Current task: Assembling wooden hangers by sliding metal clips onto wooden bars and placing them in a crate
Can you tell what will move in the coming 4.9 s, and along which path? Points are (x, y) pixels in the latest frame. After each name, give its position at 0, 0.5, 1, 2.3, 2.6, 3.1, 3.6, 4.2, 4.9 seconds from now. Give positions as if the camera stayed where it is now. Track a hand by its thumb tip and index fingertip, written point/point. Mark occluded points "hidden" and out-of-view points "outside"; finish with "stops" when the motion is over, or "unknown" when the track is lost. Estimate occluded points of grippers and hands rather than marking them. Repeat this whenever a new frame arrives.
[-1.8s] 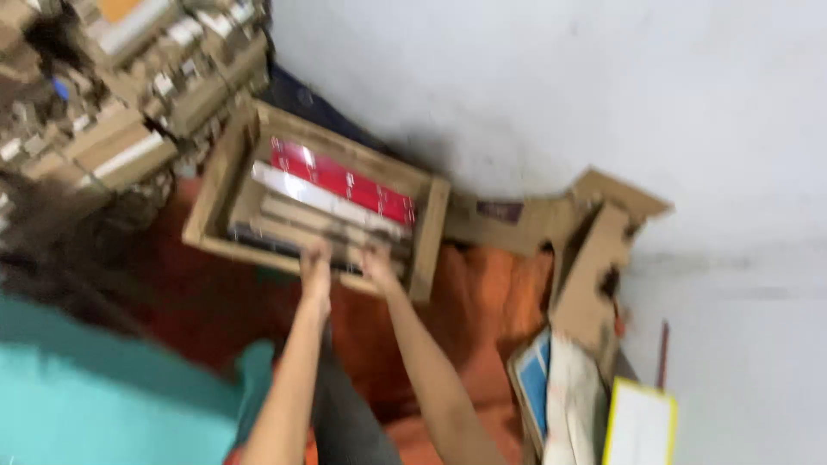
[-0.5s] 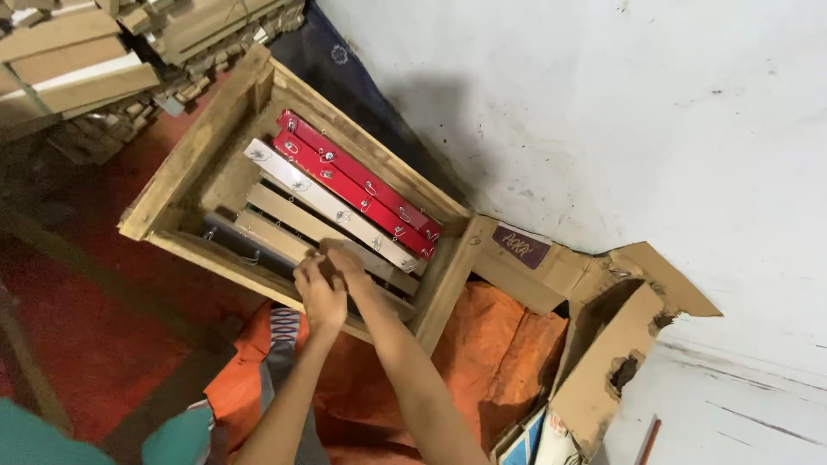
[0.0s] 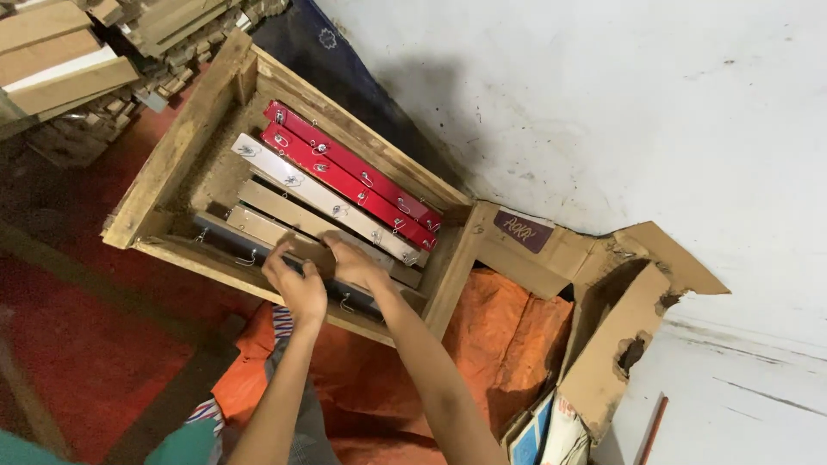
left hand: (309, 264)/(289, 246) (310, 257)/(294, 251) (295, 240)/(292, 249) (281, 252)/(289, 265) (268, 293)/(296, 280) (269, 274)/(286, 282) (281, 257)/(295, 268) (291, 244)/(309, 248) (293, 244)/(306, 252)
right hand: (323, 276)/(320, 235) (314, 276)/(318, 236) (319, 266)/(328, 232) (340, 238)/(359, 229) (344, 228)/(347, 236) (328, 234)/(348, 250) (329, 176)/(359, 167) (337, 177)/(366, 160) (345, 179)/(363, 165)

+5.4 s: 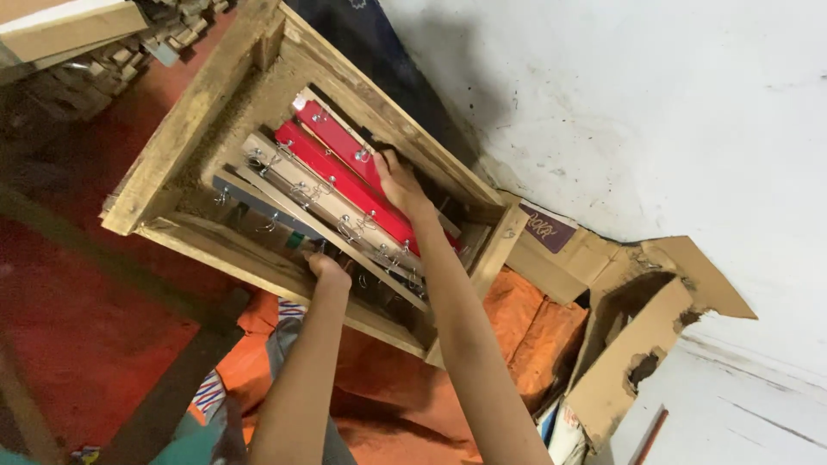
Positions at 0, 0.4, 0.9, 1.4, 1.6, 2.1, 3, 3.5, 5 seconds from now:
bundle of red, beige and grey bars with metal hooks: (339, 196) (337, 212) (339, 233) (330, 221) (332, 210) (360, 228) (350, 446) hidden hidden
left hand: (304, 255)/(320, 257) (298, 253)/(317, 260) (296, 237)/(310, 255) (285, 223)/(313, 224) (288, 229)/(317, 223) (307, 240)/(338, 242) unknown
right hand: (374, 156)/(384, 152) (368, 156)/(380, 161) (375, 185)/(373, 202) (347, 170)/(362, 163) (338, 170)/(365, 148) (400, 195)/(406, 177) (430, 375)/(422, 284) outside unknown

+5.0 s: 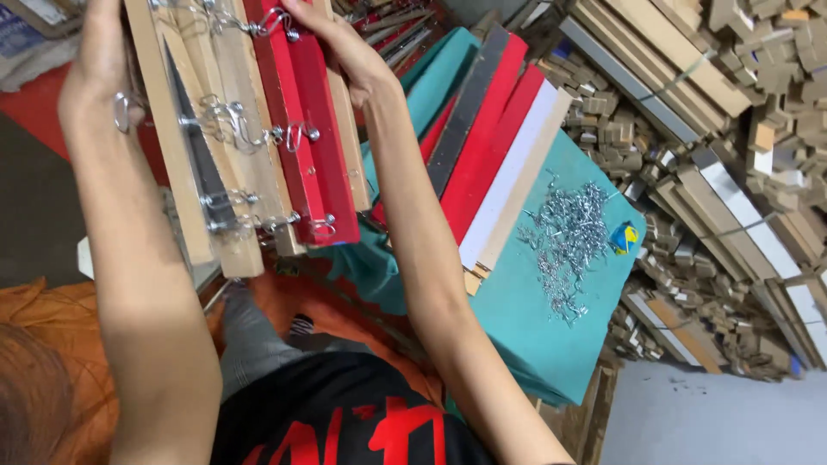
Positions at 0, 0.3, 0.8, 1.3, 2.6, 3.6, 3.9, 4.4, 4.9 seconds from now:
bundle of red, beige and grey bars with metal hooks: (239, 90) (209, 17) (248, 37) (269, 112) (274, 122) (269, 117) stops
left hand: outside/(266, 3) outside outside (251, 53)/(240, 70) (269, 138)/(265, 115) (431, 12)/(442, 3) (566, 157)/(573, 150) (521, 207)/(532, 185) (544, 172)/(553, 166)
right hand: (294, 10)/(277, 4) outside (300, 38)/(303, 53) (299, 108)/(296, 116) (278, 125)/(295, 121) (448, 24)/(451, 11) (580, 153)/(579, 144) (534, 227)/(539, 213) (526, 186)/(528, 187)

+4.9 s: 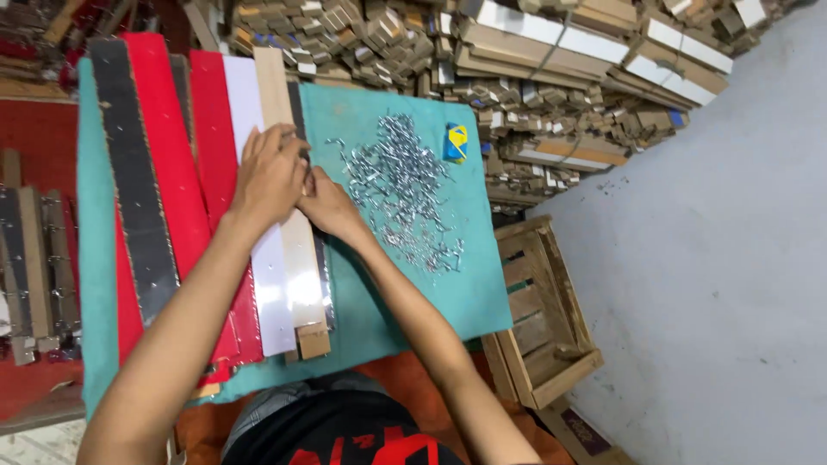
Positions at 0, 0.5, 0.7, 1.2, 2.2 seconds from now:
plain beige wooden bar: (288, 189) (291, 180) (294, 179) (295, 183) (312, 155)
left hand: (303, 163)/(306, 150) (299, 162)/(294, 130) (301, 166)/(296, 135) (307, 152)/(300, 121) (312, 133)/(297, 85)
right hand: (294, 195)/(304, 187) (289, 185)/(301, 187) (289, 186)/(305, 189) (286, 182)/(294, 180) (314, 162)/(313, 164)

